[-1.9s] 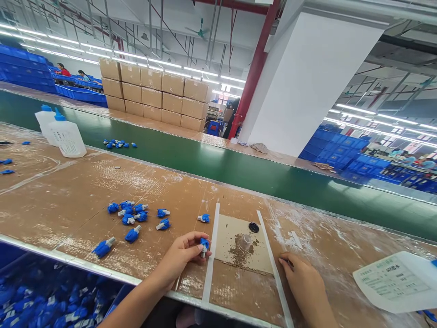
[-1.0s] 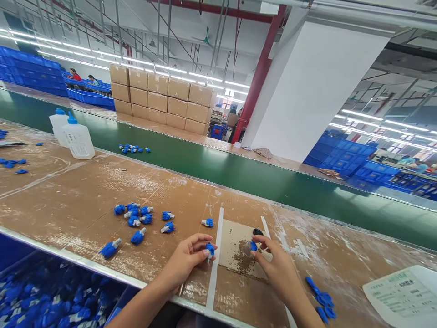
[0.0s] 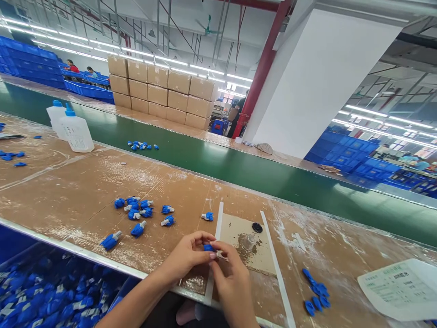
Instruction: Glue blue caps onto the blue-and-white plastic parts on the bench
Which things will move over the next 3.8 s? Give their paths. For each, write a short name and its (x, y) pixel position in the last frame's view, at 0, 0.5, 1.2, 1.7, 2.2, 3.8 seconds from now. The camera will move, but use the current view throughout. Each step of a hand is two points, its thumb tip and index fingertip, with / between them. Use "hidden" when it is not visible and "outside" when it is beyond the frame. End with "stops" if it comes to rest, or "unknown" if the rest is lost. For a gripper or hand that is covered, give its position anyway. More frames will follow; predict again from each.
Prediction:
blue-and-white plastic part: (210, 249) (196, 231) (178, 208) stops
blue-and-white plastic part: (208, 217) (208, 217) (214, 219) (217, 218) (217, 248) (220, 258)
small blue cap: hidden hidden (287, 263) hidden hidden (228, 254)
left hand: (218, 256)/(217, 241) (185, 222)/(193, 220) (215, 223)/(220, 220) (221, 222)/(224, 217) (219, 245)/(219, 240) (223, 253)/(225, 240)
right hand: (212, 259)/(210, 246) (309, 269)/(304, 273) (300, 273)/(287, 260) (294, 263)/(285, 265) (290, 257)/(285, 259) (235, 259)/(238, 244)

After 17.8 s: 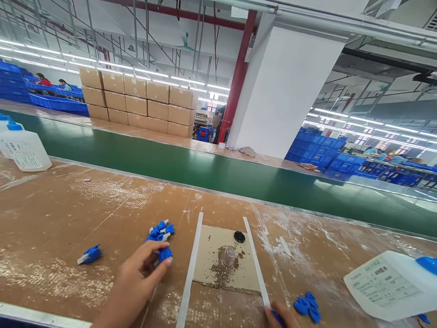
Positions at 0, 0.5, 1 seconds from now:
blue-and-white plastic part: (165, 255) (173, 258) (171, 260)
left hand: (169, 259)/(166, 248) (179, 257)/(177, 252) (174, 252)/(172, 243)

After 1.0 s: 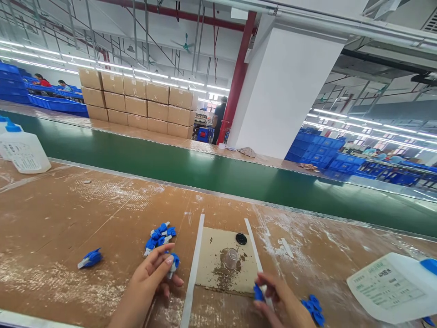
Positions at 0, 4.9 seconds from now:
blue-and-white plastic part: (173, 263) (90, 234)
left hand: (177, 256)/(173, 246) (195, 298)/(193, 282)
right hand: (259, 289)/(256, 268) (242, 261)/(246, 250)

